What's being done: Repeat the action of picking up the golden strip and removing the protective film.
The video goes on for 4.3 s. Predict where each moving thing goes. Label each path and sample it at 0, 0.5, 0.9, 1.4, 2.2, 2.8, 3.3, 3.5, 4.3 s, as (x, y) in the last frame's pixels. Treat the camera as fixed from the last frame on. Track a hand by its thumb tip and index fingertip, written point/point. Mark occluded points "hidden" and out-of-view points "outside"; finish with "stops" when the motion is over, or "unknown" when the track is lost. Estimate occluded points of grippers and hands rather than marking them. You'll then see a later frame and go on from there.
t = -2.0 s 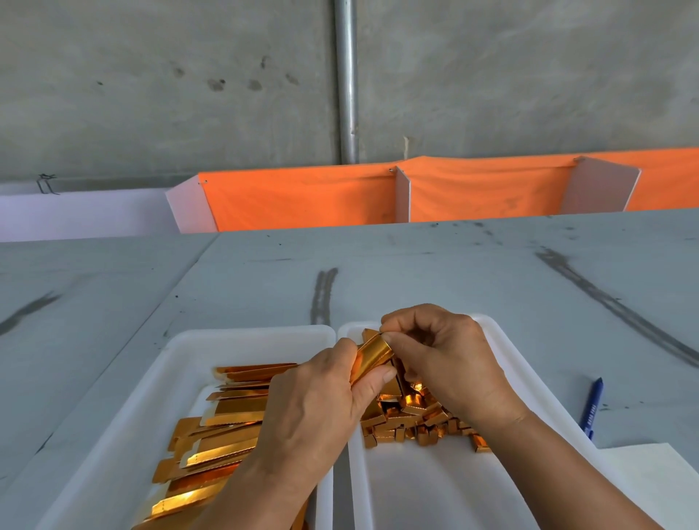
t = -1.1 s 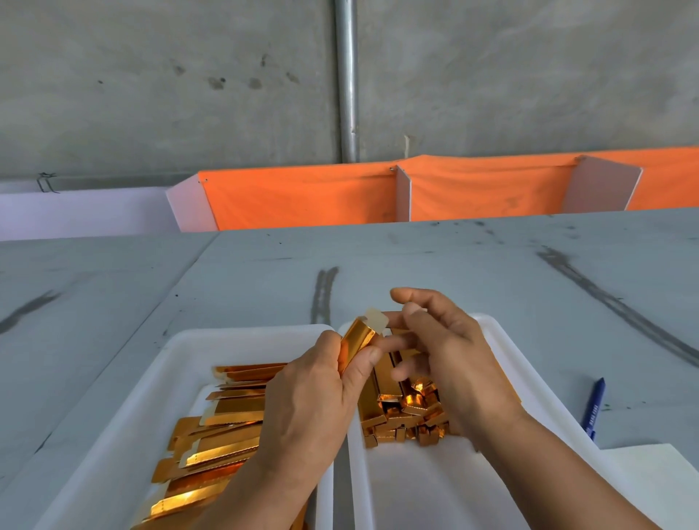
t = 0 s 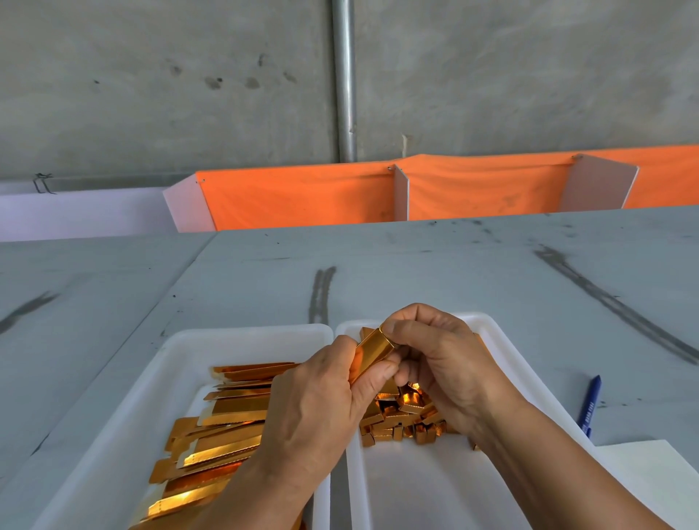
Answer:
golden cardboard strip box: (368, 356) (366, 361) (361, 354) (360, 350) (355, 354) (354, 351) (374, 355) (455, 336) hidden
golden cardboard strip box: hidden hidden hidden hidden hidden hidden (287, 496) (287, 496) (286, 452)
left hand: (394, 364)/(356, 373) (394, 375)/(364, 377) (387, 371)/(351, 367) (387, 361)/(347, 364) (383, 360)/(345, 367) (385, 363)/(352, 377) (357, 343)/(369, 309) (298, 341)/(313, 322) (306, 394)/(298, 383)
right hand: (380, 330)/(381, 335) (380, 335)/(386, 341) (387, 327)/(369, 329) (385, 324)/(375, 328) (372, 332)/(364, 325) (369, 328)/(364, 320) (388, 318)/(375, 293) (462, 296)/(443, 260) (388, 328)/(376, 308)

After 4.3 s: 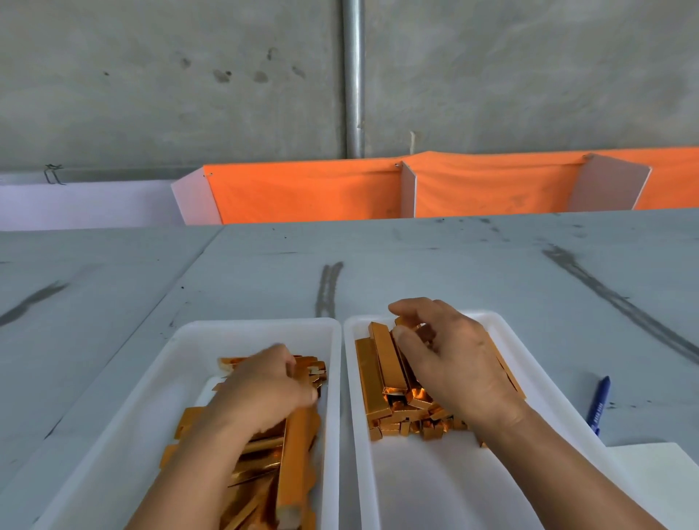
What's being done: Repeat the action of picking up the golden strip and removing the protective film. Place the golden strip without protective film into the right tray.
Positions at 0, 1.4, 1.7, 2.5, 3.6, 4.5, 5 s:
golden cardboard strip box: (296, 443) (352, 336) (358, 345) (359, 344) (373, 353) (369, 347) (369, 345)
left hand: (314, 387)/(307, 375) (385, 354)/(360, 329) (394, 365)/(357, 332) (383, 352)/(357, 312) (394, 365)/(377, 314) (394, 369)/(374, 296) (395, 360)/(373, 304)
right hand: (398, 322)/(386, 303) (380, 322)/(371, 306) (383, 321)/(374, 333) (378, 325)/(370, 319) (392, 316)/(379, 323) (379, 320)/(364, 327) (401, 305)/(388, 292)

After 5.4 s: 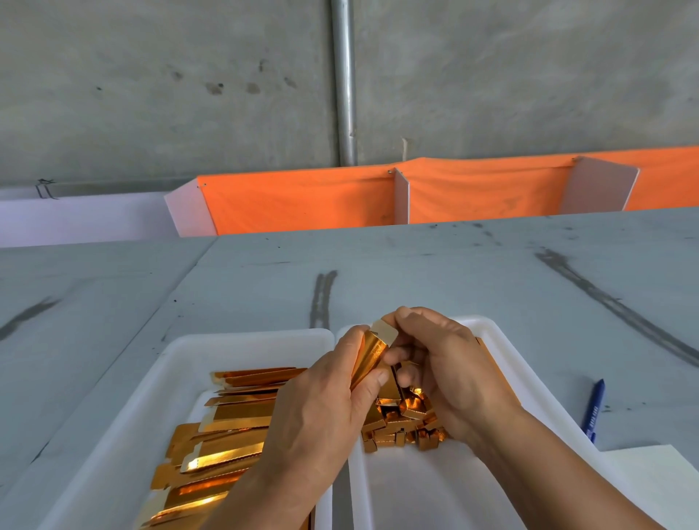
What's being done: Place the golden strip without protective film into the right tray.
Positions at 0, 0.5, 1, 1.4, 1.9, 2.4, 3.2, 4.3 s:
golden cardboard strip box: (364, 362) (364, 362) (368, 364) (371, 367) (372, 367) (369, 366) (361, 365) (333, 336)
left hand: (390, 380)/(371, 321) (391, 374)/(375, 317) (395, 381)/(379, 314) (397, 386)/(380, 314) (393, 391)/(374, 308) (388, 384)/(367, 306) (389, 382)/(366, 307) (343, 327)/(342, 311)
right hand: (397, 311)/(374, 331) (382, 326)/(364, 334) (379, 329)/(373, 338) (379, 336)/(380, 340) (386, 336)/(378, 343) (390, 339)/(374, 337) (372, 339)/(360, 338) (361, 351)/(355, 352)

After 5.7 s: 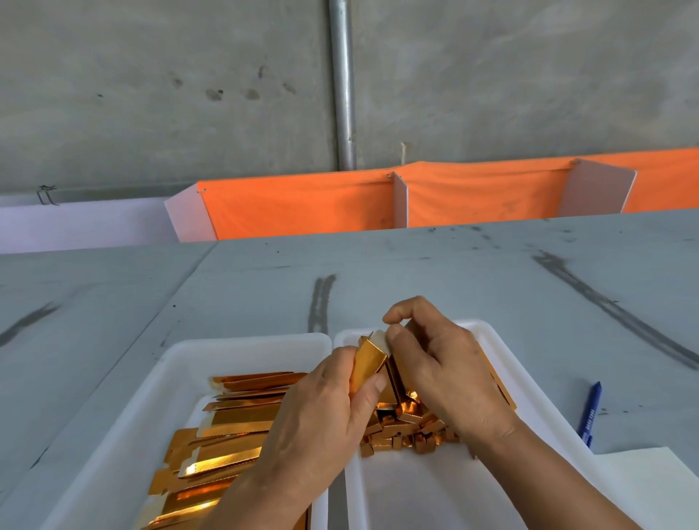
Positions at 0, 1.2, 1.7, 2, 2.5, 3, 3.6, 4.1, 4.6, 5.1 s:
golden cardboard strip box: (366, 366) (365, 365) (366, 367) (368, 367) (368, 368) (363, 367) (358, 364) (356, 365) (359, 372) (369, 349)
left hand: (389, 381)/(378, 357) (392, 385)/(368, 364) (396, 387)/(376, 361) (400, 391)/(379, 369) (398, 389)/(380, 373) (387, 385)/(370, 357) (385, 382)/(366, 343) (384, 377)/(366, 349) (391, 381)/(377, 350) (373, 373)/(365, 344)
right hand: (394, 321)/(381, 327) (397, 321)/(375, 333) (372, 332)/(370, 344) (373, 336)/(374, 346) (373, 337)/(375, 344) (379, 339)/(364, 338) (375, 342)/(376, 346) (372, 342)/(366, 337) (364, 346)/(366, 351) (405, 315)/(402, 315)

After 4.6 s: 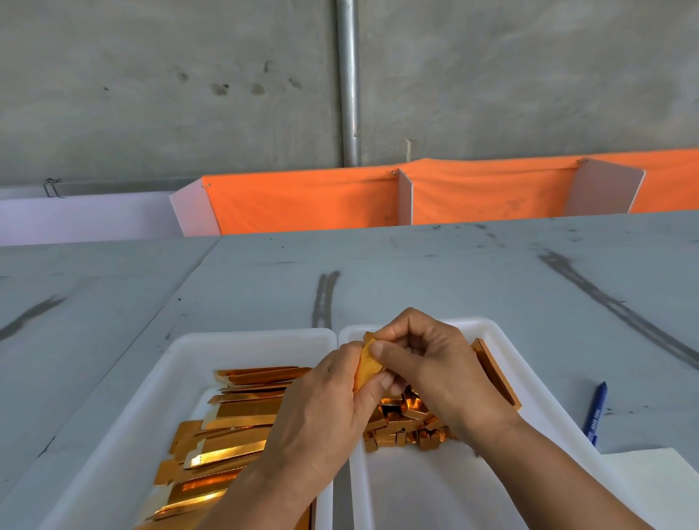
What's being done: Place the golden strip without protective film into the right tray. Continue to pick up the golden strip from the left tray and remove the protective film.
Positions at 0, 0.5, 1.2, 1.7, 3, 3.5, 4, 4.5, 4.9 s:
golden cardboard strip box: (366, 367) (376, 345) (377, 333) (481, 338) hidden hidden hidden hidden hidden
golden cardboard strip box: hidden (300, 494) (300, 494) (300, 494) (319, 406) (322, 420) (340, 361) (346, 354) (350, 351)
left hand: (398, 377)/(383, 346) (380, 368)/(372, 339) (377, 359)/(376, 340) (309, 336)/(304, 320) (349, 373)/(365, 369) (359, 368)/(375, 389) (377, 368)/(353, 364) (372, 357)/(355, 341) (372, 355)/(354, 326)
right hand: (371, 342)/(372, 346) (412, 311)/(409, 311) (389, 328)/(377, 313) (471, 308)/(471, 289) (376, 356)/(352, 324) (374, 344)/(361, 345) (390, 329)/(384, 318) (373, 339)/(368, 328) (367, 346)/(363, 339)

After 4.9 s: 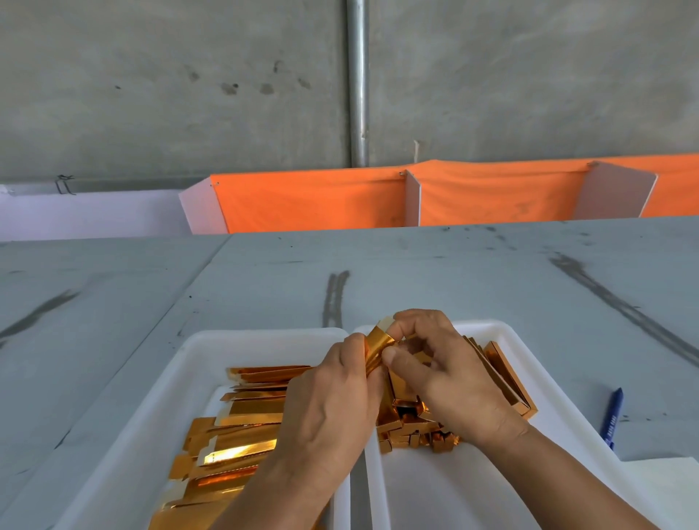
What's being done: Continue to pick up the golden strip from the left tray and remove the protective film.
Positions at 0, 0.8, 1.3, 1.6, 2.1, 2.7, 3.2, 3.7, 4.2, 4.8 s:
golden cardboard strip box: (372, 351) (377, 355) (377, 355) (377, 357) (378, 355) (380, 351) (387, 352) stops
left hand: (389, 356)/(370, 326) (396, 358)/(378, 324) (397, 359)/(375, 328) (396, 356)/(375, 323) (394, 356)/(376, 330) (400, 357)/(379, 329) (405, 366)/(386, 324) (402, 366)/(384, 326) (409, 375)/(393, 325) (406, 376)/(387, 323)
right hand: (383, 347)/(380, 340) (379, 351)/(389, 321) (384, 349)/(380, 337) (383, 345)/(377, 342) (386, 344)/(378, 344) (415, 311)/(403, 318) (401, 321)/(393, 336) (397, 332)/(390, 336) (401, 335)/(402, 340) (408, 340)/(391, 338)

